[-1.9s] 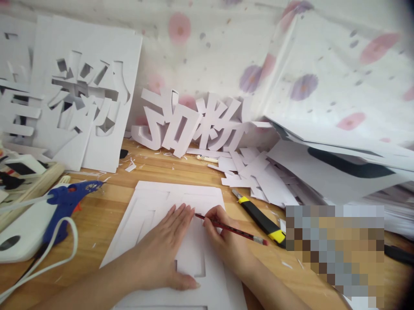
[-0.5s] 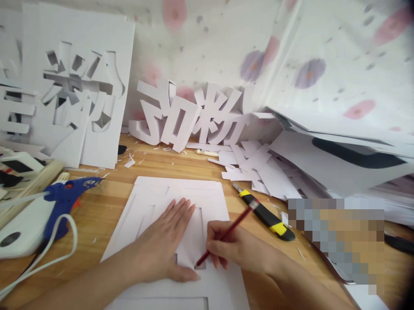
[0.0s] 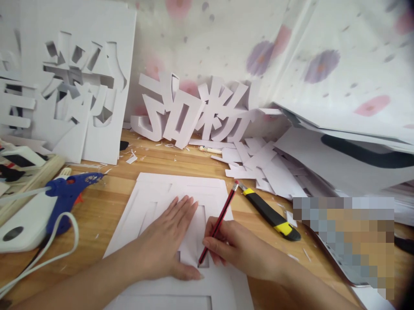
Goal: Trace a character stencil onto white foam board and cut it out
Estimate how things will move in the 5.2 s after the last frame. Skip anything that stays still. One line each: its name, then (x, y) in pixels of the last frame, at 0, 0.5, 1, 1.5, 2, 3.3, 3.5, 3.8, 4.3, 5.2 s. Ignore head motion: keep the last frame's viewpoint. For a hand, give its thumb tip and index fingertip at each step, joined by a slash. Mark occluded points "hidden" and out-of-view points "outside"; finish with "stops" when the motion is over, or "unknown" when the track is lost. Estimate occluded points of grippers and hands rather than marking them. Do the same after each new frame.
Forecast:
red pencil: (218, 224) (229, 225) (196, 226) (201, 218) (202, 199) (236, 196) (236, 200) (235, 204) (237, 209) (225, 203)
right hand: (204, 240)/(212, 253) (214, 244)/(222, 256) (194, 246)/(208, 256) (197, 235)/(210, 245) (197, 214)/(207, 220) (211, 199)/(211, 206) (211, 202)/(210, 207) (210, 204)/(208, 207) (211, 205)/(211, 212) unknown

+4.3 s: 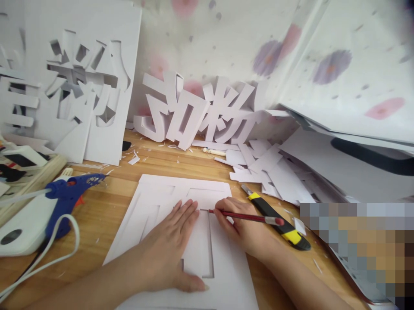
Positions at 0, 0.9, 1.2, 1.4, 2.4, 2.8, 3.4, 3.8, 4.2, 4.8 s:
red pencil: (245, 216) (232, 209) (228, 207) (225, 205) (223, 206) (217, 211) (215, 219) (215, 232) (216, 220) (190, 183)
left hand: (207, 292)/(199, 213) (206, 294)/(199, 212) (205, 289)/(198, 212) (207, 296)/(198, 212) (168, 283)/(170, 204) stops

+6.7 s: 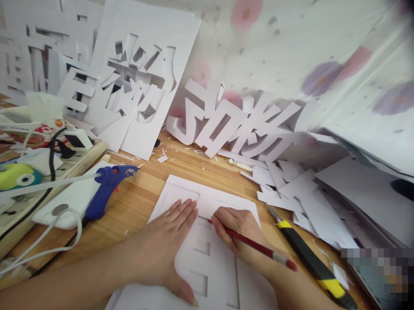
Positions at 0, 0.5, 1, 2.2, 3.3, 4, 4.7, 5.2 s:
red pencil: (249, 242) (212, 200) (220, 192) (232, 205) (243, 274) (276, 279) (208, 223) (206, 224)
right hand: (214, 217)/(221, 232) (200, 201)/(215, 215) (205, 190)/(218, 209) (206, 203)/(218, 219) (215, 252)/(216, 259) (229, 254)/(231, 265) (200, 226)/(209, 238) (194, 226)/(205, 241)

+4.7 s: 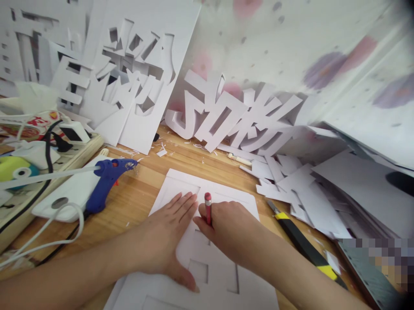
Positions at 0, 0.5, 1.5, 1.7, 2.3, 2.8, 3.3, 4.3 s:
red pencil: (209, 215) (206, 215) (221, 212) (217, 209) (227, 212) (245, 222) (266, 256) (235, 295)
right hand: (200, 217)/(210, 229) (195, 218)/(206, 232) (203, 221)/(219, 235) (202, 220)/(215, 235) (198, 217)/(206, 232) (212, 215)/(216, 233) (214, 247)/(219, 258) (229, 284)/(226, 297)

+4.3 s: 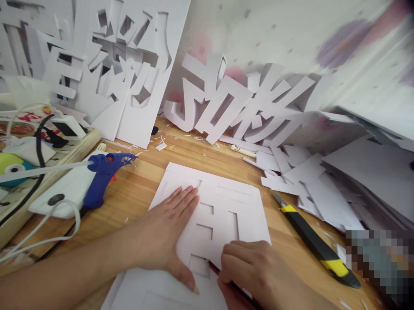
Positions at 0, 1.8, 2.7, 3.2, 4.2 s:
red pencil: (238, 291) (213, 237) (264, 289) (252, 276) (238, 251)
left hand: (195, 281)/(198, 198) (193, 276)/(201, 200) (195, 292)/(198, 197) (193, 298)/(198, 198) (194, 286)/(197, 198)
right hand: (231, 280)/(228, 294) (180, 251)/(197, 271) (200, 269)/(213, 275) (202, 248)/(225, 270) (195, 244)/(221, 265)

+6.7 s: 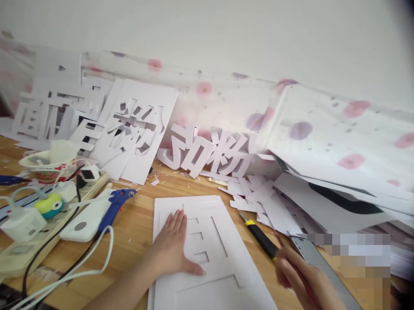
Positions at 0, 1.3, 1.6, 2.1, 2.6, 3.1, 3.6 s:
red pencil: (299, 274) (208, 211) (210, 214) (203, 224) (203, 229) (210, 246) (213, 253)
left hand: (204, 276)/(185, 215) (184, 281)/(171, 219) (185, 282)/(170, 220) (185, 280)/(170, 220) (184, 284)/(171, 220) stops
right hand: (269, 252)/(269, 267) (190, 198)/(187, 207) (188, 202)/(185, 212) (180, 218)/(186, 221) (178, 220)/(185, 223) (181, 238)/(187, 242) (183, 261)/(189, 260)

